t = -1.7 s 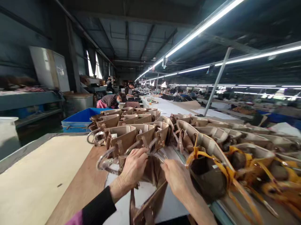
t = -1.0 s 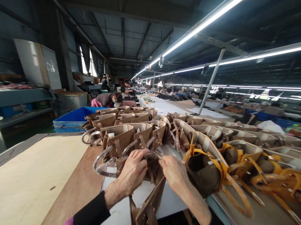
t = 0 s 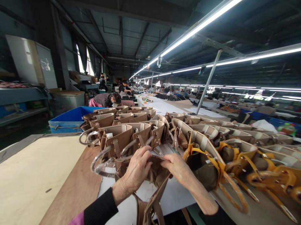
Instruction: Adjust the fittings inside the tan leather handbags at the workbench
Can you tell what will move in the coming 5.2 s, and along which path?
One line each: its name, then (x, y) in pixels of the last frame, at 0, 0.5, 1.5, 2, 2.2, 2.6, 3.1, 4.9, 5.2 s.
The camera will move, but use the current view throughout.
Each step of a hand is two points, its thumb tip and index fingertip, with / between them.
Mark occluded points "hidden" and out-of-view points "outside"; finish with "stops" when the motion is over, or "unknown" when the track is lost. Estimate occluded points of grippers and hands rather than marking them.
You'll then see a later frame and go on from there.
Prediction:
tan leather handbag: (150, 180) (149, 180) (149, 182) (147, 181) (148, 181) (148, 180) (148, 175) (142, 171) (142, 170)
left hand: (147, 162)/(152, 160) (154, 163)/(156, 163) (151, 159)/(156, 163) (151, 158)/(156, 161) (152, 156)/(156, 160) (153, 155)/(155, 160) (143, 162)/(148, 146) (132, 155)/(128, 160) (135, 153)/(131, 159)
right hand: (163, 165)/(163, 170) (163, 165)/(162, 170) (161, 166)/(159, 167) (159, 164)/(161, 163) (159, 161)/(161, 163) (159, 159)/(160, 163) (156, 157)/(154, 157) (153, 152)/(155, 157) (150, 150)/(155, 155)

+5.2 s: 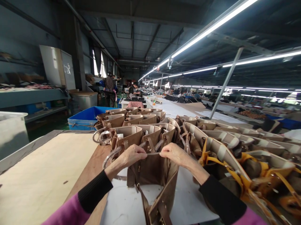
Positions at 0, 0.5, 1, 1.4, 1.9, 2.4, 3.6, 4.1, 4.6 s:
left hand: (146, 157)/(142, 162) (147, 155)/(146, 160) (149, 155)/(149, 161) (135, 162)/(136, 167) (136, 160)/(136, 166) (137, 165)/(138, 173) outside outside outside
right hand: (162, 155)/(167, 160) (154, 154)/(155, 158) (151, 155)/(151, 159) (148, 158)/(153, 163) (143, 156)/(148, 162) (164, 154)/(169, 159) outside outside outside

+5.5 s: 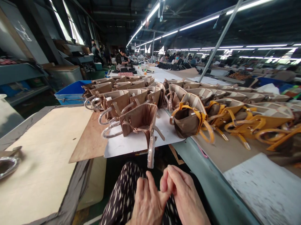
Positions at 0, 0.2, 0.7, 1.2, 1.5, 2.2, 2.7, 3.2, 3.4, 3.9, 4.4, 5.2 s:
left hand: (156, 189)/(170, 178) (159, 191)/(171, 178) (164, 195)/(172, 179) (167, 198)/(174, 181) (163, 196)/(171, 180) (168, 198)/(174, 182) (163, 199)/(171, 183) (165, 200)/(173, 186) (162, 199)/(173, 184) (163, 200)/(172, 185) (161, 198)/(172, 182) (160, 197)/(169, 180)
right hand: (171, 167)/(170, 186) (176, 173)/(167, 180) (172, 178)/(167, 187) (174, 176)/(173, 192) (173, 179)/(166, 180) (174, 179)/(174, 196) (174, 181)/(166, 183) (176, 181)/(168, 190) (181, 180)/(168, 179) (170, 177)/(171, 186) (176, 171)/(176, 182) (171, 172)/(168, 179)

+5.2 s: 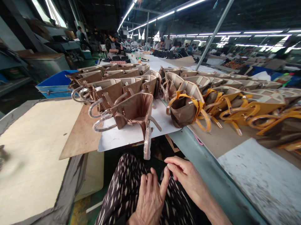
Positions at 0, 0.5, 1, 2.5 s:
left hand: (157, 186)/(166, 170) (157, 187)/(169, 173) (158, 187)/(170, 173) (163, 186)/(167, 171)
right hand: (168, 163)/(165, 169) (174, 168)/(175, 181) (172, 169)/(172, 180) (166, 166)/(170, 180)

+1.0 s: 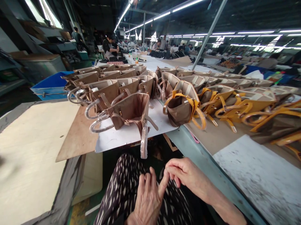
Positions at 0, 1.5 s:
right hand: (168, 166)/(168, 178) (163, 163)/(166, 177)

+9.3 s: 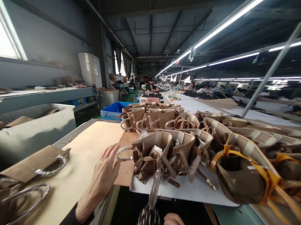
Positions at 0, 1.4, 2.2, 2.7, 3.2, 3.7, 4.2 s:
tan leather handbag: (151, 155) (139, 174) (136, 174) (133, 175) (143, 177) (148, 179) (151, 176)
left hand: (118, 159)/(120, 147) (120, 199)/(120, 195) unknown

